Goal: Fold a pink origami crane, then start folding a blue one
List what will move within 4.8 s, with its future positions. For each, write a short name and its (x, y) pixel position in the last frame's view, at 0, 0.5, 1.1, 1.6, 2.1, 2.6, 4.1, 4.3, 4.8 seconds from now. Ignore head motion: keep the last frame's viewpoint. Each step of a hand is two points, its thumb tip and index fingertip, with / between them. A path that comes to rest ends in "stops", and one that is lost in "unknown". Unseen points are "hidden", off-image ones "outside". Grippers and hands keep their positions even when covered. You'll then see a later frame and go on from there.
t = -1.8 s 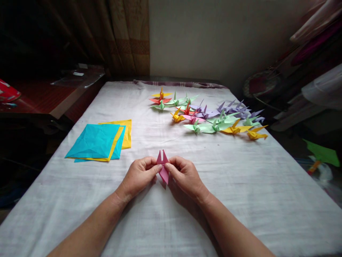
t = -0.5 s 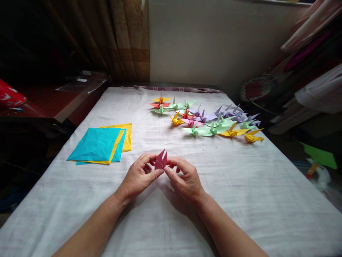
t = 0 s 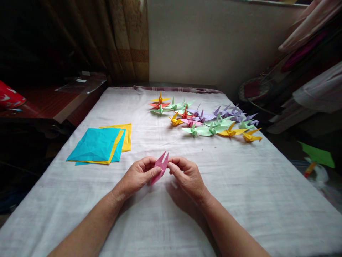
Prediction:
pink origami crane: (160, 168) (160, 168) (160, 169) (159, 175) (158, 175) (157, 172) (156, 168) (157, 167) (153, 170)
left hand: (165, 169)/(163, 168) (165, 170)/(163, 170) (165, 171)/(162, 172) (167, 174)/(163, 178) (167, 170)/(159, 180) (166, 168)/(160, 176) (164, 164)/(161, 168) (165, 166)/(162, 168) (164, 165)/(158, 172)
right hand: (168, 163)/(164, 166) (166, 164)/(162, 166) (167, 165)/(162, 166) (165, 169)/(166, 167) (164, 170)/(165, 168) (167, 170)/(166, 172) (162, 169)/(160, 173) (163, 168)/(162, 173) (163, 170)/(160, 175)

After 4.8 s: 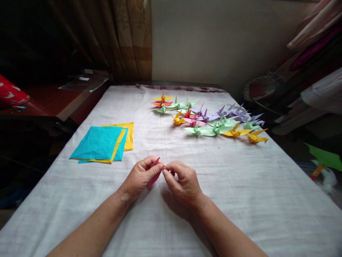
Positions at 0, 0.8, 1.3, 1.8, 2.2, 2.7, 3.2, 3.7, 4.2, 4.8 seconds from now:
pink origami crane: (156, 170) (159, 173) (161, 172) (167, 166) (167, 164) (166, 163) (169, 163) (167, 165) stops
left hand: (167, 165)/(161, 172) (165, 164)/(161, 164) (163, 163)/(160, 163) (163, 162)/(159, 160) (169, 166)/(166, 166) (166, 165)/(166, 164) (162, 161)/(159, 155) (159, 159)/(157, 154) (155, 159)/(154, 152) (157, 163)/(157, 155)
right hand: (166, 170)/(163, 175) (167, 167)/(165, 170) (170, 165)/(168, 170) (173, 162)/(172, 168) (173, 162)/(170, 164) (174, 157)/(172, 147) (176, 161)/(173, 155) (180, 160)/(176, 154) (179, 161)/(175, 156) (178, 160)/(175, 158)

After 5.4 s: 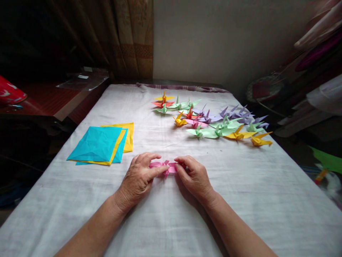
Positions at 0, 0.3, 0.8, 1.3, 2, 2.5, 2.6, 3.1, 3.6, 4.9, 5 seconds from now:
pink origami crane: (167, 168) (165, 168) (166, 169) (166, 169) (165, 166) (168, 163) (169, 163) (222, 142) (231, 142) stops
left hand: (153, 170)/(168, 167) (150, 169)/(167, 167) (151, 171)/(167, 168) (158, 171)/(160, 166) (156, 172)/(158, 162) (159, 168)/(159, 160) (156, 167)/(158, 153) (152, 164)/(156, 156) (152, 163)/(156, 158) (117, 145)/(112, 134) (114, 145)/(105, 136)
right hand: (178, 165)/(174, 163) (178, 165)/(174, 163) (177, 164)/(174, 164) (179, 164)/(175, 161) (179, 162)/(175, 161) (182, 160)/(179, 158) (183, 158)/(180, 156) (238, 139)/(234, 138) (247, 143)/(246, 139) (197, 162)/(199, 166) (197, 161)/(198, 165)

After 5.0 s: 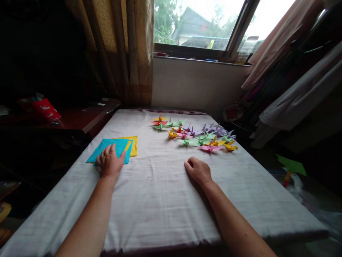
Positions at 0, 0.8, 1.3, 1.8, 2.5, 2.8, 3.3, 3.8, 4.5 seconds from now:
blue paper sheet: (107, 151) (110, 150) (124, 148) (113, 142) (121, 144) (139, 148) (163, 164) stops
stack of yellow and blue paper sheets: (128, 147) (128, 147) (128, 147) (128, 147) (128, 147) (128, 147) (128, 147) (111, 152) (115, 148)
left hand: (124, 151)/(117, 145) (120, 151)/(121, 150) (135, 157)/(134, 151) (112, 152)/(109, 150) (114, 154)/(110, 155) (135, 156)/(135, 156) (154, 173)/(159, 170) (129, 160)/(123, 152) (123, 157)/(120, 154)
right hand: (187, 163)/(188, 166) (188, 162)/(188, 166) (188, 162)/(188, 165) (188, 162)/(188, 165) (188, 162)/(188, 165) (188, 162)/(187, 159) (173, 179)/(169, 169) (176, 172)/(172, 172) (176, 171)/(172, 171)

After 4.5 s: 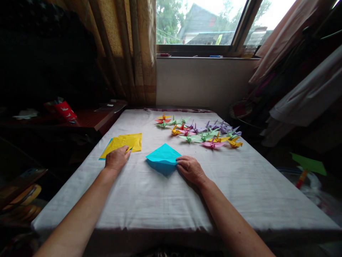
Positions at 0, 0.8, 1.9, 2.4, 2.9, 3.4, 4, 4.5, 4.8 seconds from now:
stack of yellow and blue paper sheets: (122, 144) (129, 142) stops
left hand: (129, 152)/(126, 149) (136, 144)/(135, 140) (144, 163)/(152, 154) (153, 165)/(155, 164) (152, 162)/(154, 153) (170, 173)/(171, 160) (170, 177)/(170, 160) (167, 171)/(171, 162) (158, 158)/(157, 149)
right hand: (177, 166)/(174, 166) (177, 165)/(174, 166) (177, 167)/(173, 166) (179, 164)/(176, 164) (177, 156)/(176, 149) (176, 157)/(175, 151) (171, 175)/(168, 160) (173, 158)/(173, 150) (171, 160)/(168, 156)

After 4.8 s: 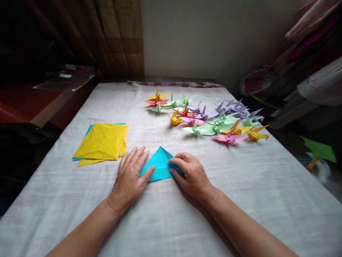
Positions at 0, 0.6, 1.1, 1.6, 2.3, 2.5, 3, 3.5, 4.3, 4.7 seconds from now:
blue paper sheet: (161, 165) (160, 172) (160, 177) (160, 178) (157, 176) (158, 175) (158, 175) (161, 174) (163, 174) (158, 173)
left hand: (153, 168)/(150, 152) (151, 167)/(153, 166) (156, 173)/(158, 171) (155, 172)/(157, 175) (152, 170)/(156, 163) (153, 171)/(158, 167) (153, 171)/(159, 166) (154, 181)/(158, 166) (154, 185)/(158, 165) (153, 184)/(158, 164)
right hand: (172, 168)/(168, 163) (174, 167)/(170, 151) (167, 167)/(165, 171) (167, 167)/(165, 171) (162, 162)/(164, 166) (162, 161)/(164, 165) (164, 161)/(163, 159) (170, 194)/(162, 189) (190, 193)/(183, 183) (168, 201)/(163, 175)

